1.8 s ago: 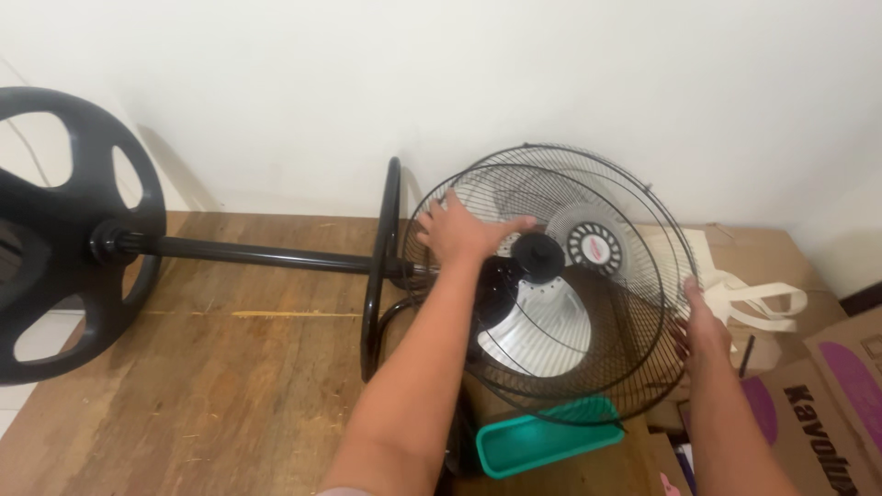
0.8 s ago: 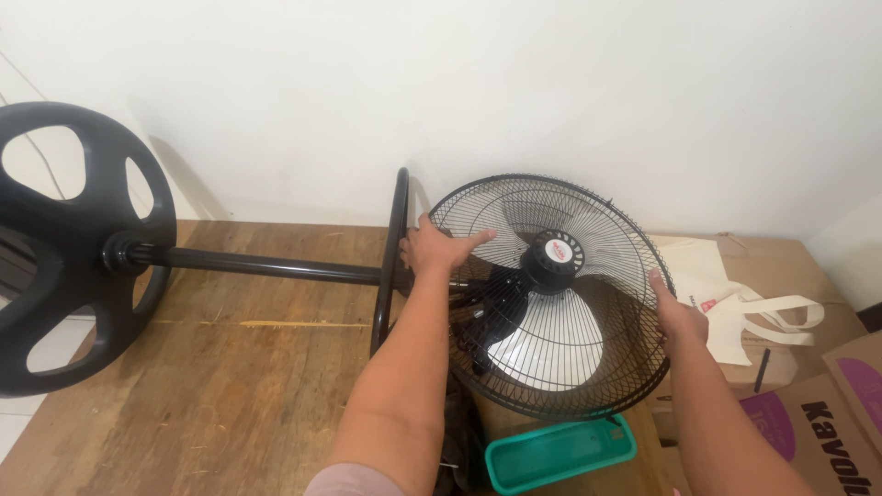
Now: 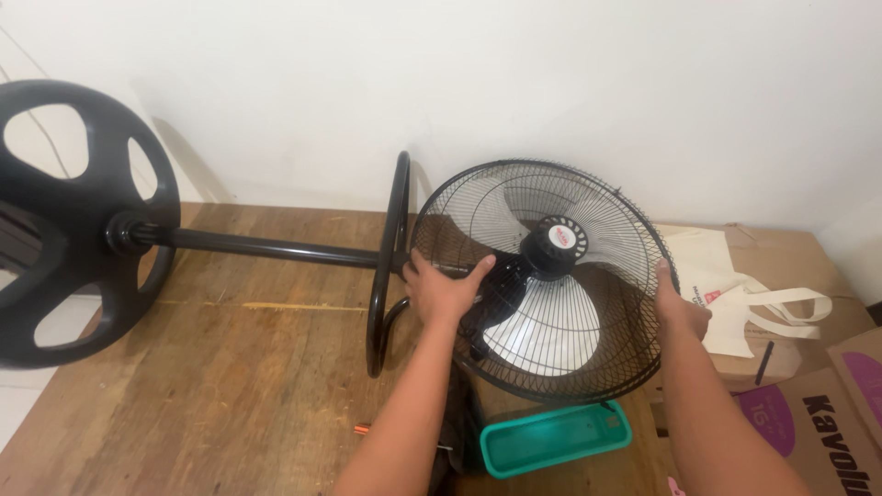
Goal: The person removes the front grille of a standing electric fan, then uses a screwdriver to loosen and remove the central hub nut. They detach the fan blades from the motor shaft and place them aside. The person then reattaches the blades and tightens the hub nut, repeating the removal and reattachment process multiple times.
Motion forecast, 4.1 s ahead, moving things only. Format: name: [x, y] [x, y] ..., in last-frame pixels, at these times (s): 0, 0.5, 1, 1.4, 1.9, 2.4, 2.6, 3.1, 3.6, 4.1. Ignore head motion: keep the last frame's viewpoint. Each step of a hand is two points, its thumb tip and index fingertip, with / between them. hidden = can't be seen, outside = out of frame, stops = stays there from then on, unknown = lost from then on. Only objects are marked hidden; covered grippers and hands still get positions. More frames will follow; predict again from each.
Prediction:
right hand: [660, 267]/[690, 315] [668, 273]/[683, 300] [667, 269]/[693, 306] [670, 276]/[677, 298] [678, 299]/[679, 304] [670, 299]/[669, 303] [676, 297]/[660, 297] [683, 307]/[671, 300] [684, 291]/[670, 303] [676, 279]/[661, 283]

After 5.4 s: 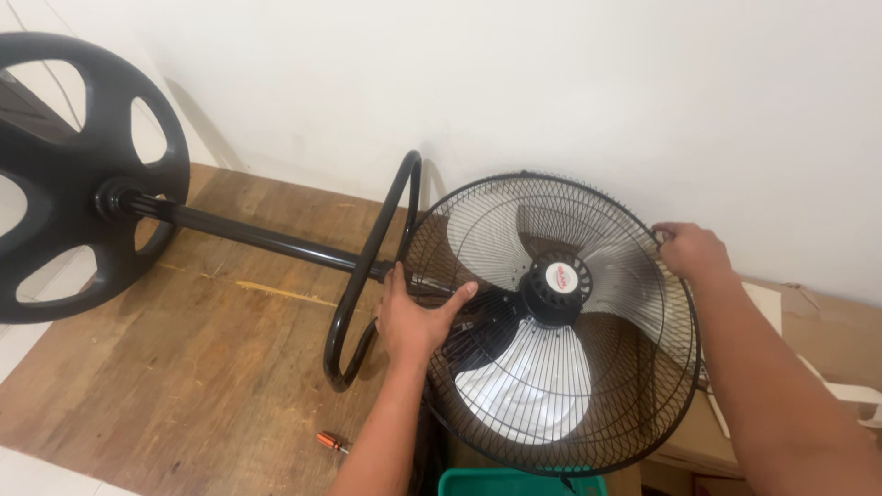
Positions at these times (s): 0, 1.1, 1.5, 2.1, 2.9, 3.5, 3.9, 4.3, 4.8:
black wire front fan grille: [554, 310] [549, 313] [548, 310] [550, 311] [540, 325] [595, 322] [749, 285] outside outside
left hand: [475, 292]/[394, 265] [473, 294]/[394, 276] [471, 290]/[392, 275] [466, 286]/[387, 271] [431, 274]/[385, 277] [452, 247]/[403, 254] [575, 201]/[555, 231] [637, 168]/[619, 239] [745, 151]/[724, 215]
right hand: [665, 238]/[655, 228] [553, 194]/[575, 197] [543, 188]/[557, 189] [689, 283]/[710, 283] [698, 349]/[691, 359] [770, 359]/[751, 364] outside outside outside

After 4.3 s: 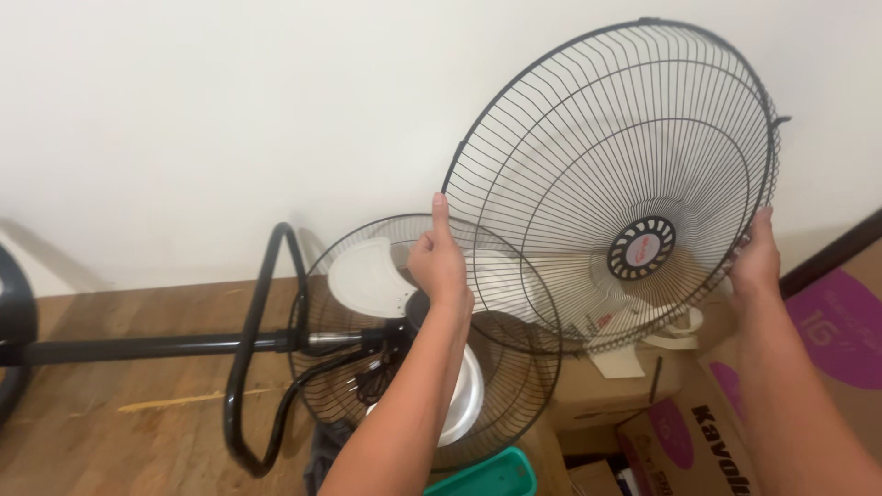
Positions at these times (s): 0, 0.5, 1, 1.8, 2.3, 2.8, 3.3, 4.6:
black wire front fan grille: [620, 200] [693, 166] [731, 174] [718, 177] [701, 196] [679, 214] stops
teal plastic tray: [489, 478] [489, 478] [489, 478] [489, 478] [489, 478] [489, 478] [489, 478] outside
left hand: [437, 199]/[444, 254] [513, 168]/[519, 215] [594, 162]/[585, 209] [606, 177]/[560, 208] [627, 221]/[589, 232] [569, 253]/[542, 253] [476, 343]/[459, 339] outside
right hand: [770, 208]/[730, 210] [784, 194]/[812, 229] [670, 225]/[759, 237] [653, 218]/[732, 229] [665, 226]/[701, 231] [665, 227]/[674, 236] [536, 299]/[550, 298] outside

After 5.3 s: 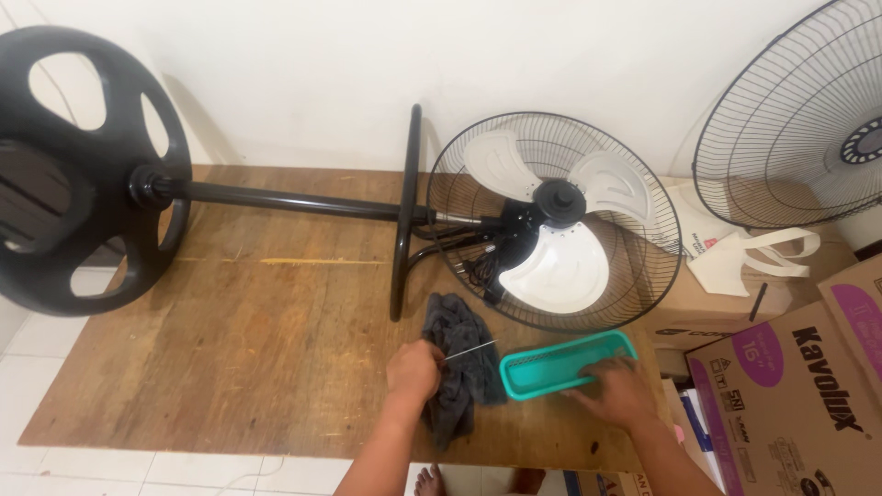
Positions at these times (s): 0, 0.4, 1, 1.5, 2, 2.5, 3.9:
orange-handled screwdriver: [446, 357] [484, 337] [558, 233] [586, 193] stops
teal plastic tray: [568, 365] [571, 365] [588, 355] stops
left hand: [434, 363]/[442, 359] [485, 347]/[487, 342] [541, 245]/[537, 238] [565, 195]/[566, 179] [566, 203]/[566, 183] stops
right hand: [566, 396]/[581, 373] [584, 378]/[602, 369] [593, 234]/[598, 232] [567, 228]/[568, 227] stops

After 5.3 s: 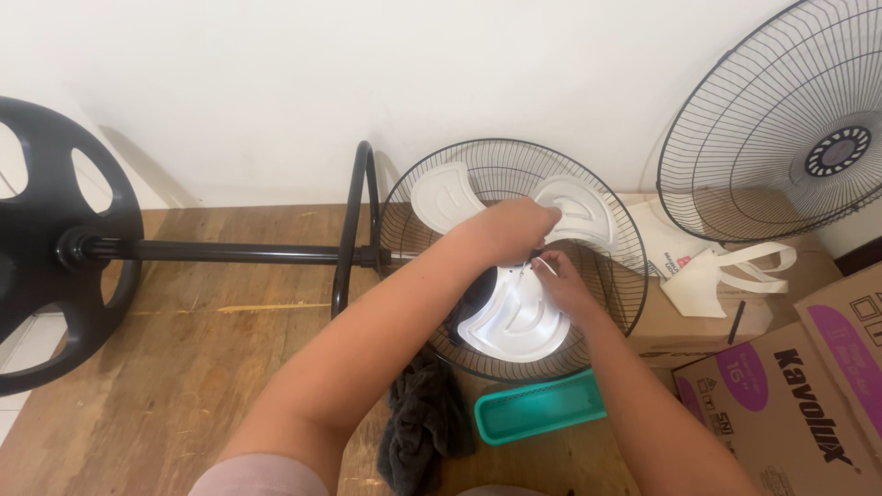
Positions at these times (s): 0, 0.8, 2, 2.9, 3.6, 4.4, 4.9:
orange-handled screwdriver: [521, 248] [507, 236] [522, 252] [518, 249] [522, 252] [520, 246] [513, 243]
left hand: [530, 245]/[535, 230] [509, 222]/[499, 214] [524, 249]/[524, 228] [511, 242]/[523, 223] [542, 260]/[533, 236] [535, 227]/[531, 224] [507, 232]/[506, 226]

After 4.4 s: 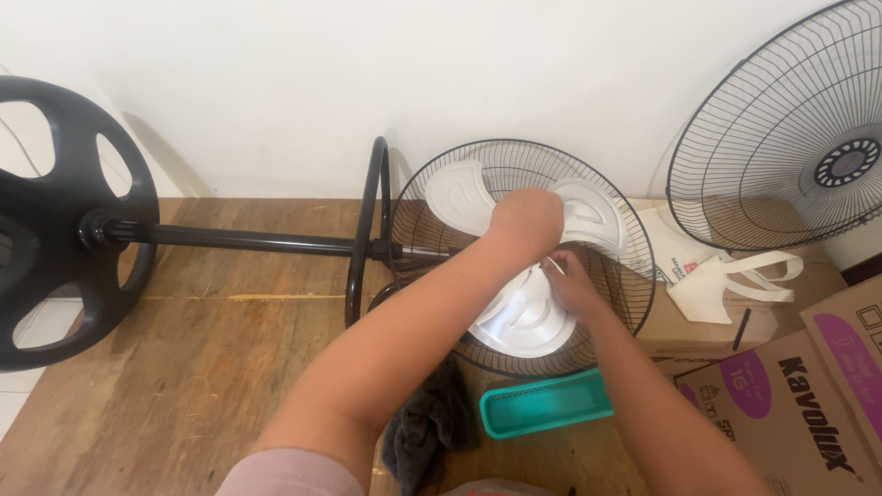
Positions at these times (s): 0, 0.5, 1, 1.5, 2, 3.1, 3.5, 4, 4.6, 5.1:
left hand: [546, 227]/[542, 224] [518, 231]/[517, 225] [547, 218]/[533, 205] [540, 209]/[538, 214] [564, 211]/[543, 212] [571, 217]/[557, 208] [540, 236]/[539, 231] [545, 215]/[531, 188] [551, 216]/[535, 221] [556, 212]/[543, 207]
right hand: [544, 261]/[544, 262] [548, 268]/[546, 264] [547, 267]/[546, 265] [546, 268]/[546, 266] [546, 267]/[547, 266] [542, 267]/[540, 262] [531, 276]/[535, 267] [530, 279]/[533, 272] stops

